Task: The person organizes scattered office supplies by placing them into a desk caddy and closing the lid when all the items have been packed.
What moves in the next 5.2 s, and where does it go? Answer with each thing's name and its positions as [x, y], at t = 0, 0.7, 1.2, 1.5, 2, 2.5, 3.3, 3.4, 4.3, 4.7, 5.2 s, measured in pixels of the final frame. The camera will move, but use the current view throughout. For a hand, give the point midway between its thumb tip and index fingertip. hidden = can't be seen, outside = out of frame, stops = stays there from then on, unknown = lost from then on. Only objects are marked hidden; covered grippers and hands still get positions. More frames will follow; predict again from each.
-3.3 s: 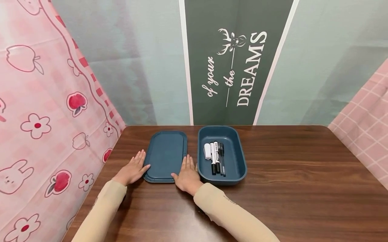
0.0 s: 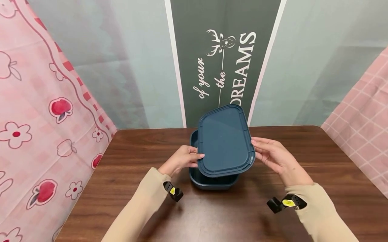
blue plastic lid: [225, 141] [230, 138] [229, 136] [227, 139] [223, 141] [220, 143] [222, 138] [223, 138] [217, 141] [215, 149] [214, 154]
left hand: [203, 158] [213, 155] [220, 125] [232, 113] [230, 118] [225, 122] [223, 115] [222, 114] [198, 129] [195, 140] [195, 146]
right hand: [255, 141] [253, 133] [247, 131] [242, 132] [233, 137] [231, 140] [235, 157] [235, 158] [247, 153] [243, 158] [242, 163]

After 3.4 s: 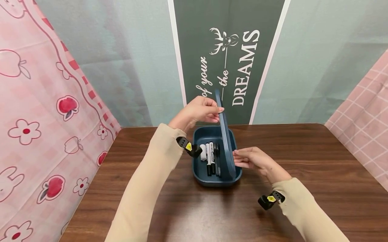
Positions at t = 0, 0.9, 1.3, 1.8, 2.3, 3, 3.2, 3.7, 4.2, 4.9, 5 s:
blue plastic lid: [226, 136] [220, 139] [217, 146] [217, 151] stops
left hand: [225, 112] [201, 127] [198, 137] [198, 144] [196, 145] [214, 138] [214, 138] [214, 138] [214, 143] unknown
right hand: [237, 155] [249, 150] [246, 156] [244, 161] [243, 159] [227, 136] [227, 136] [227, 137] [228, 144] [229, 152] [229, 152]

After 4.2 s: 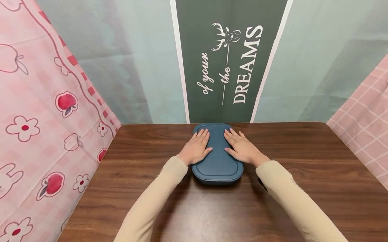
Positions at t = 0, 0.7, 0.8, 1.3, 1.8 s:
right hand: [229, 142] [230, 150] [230, 150] [231, 152] [229, 168]

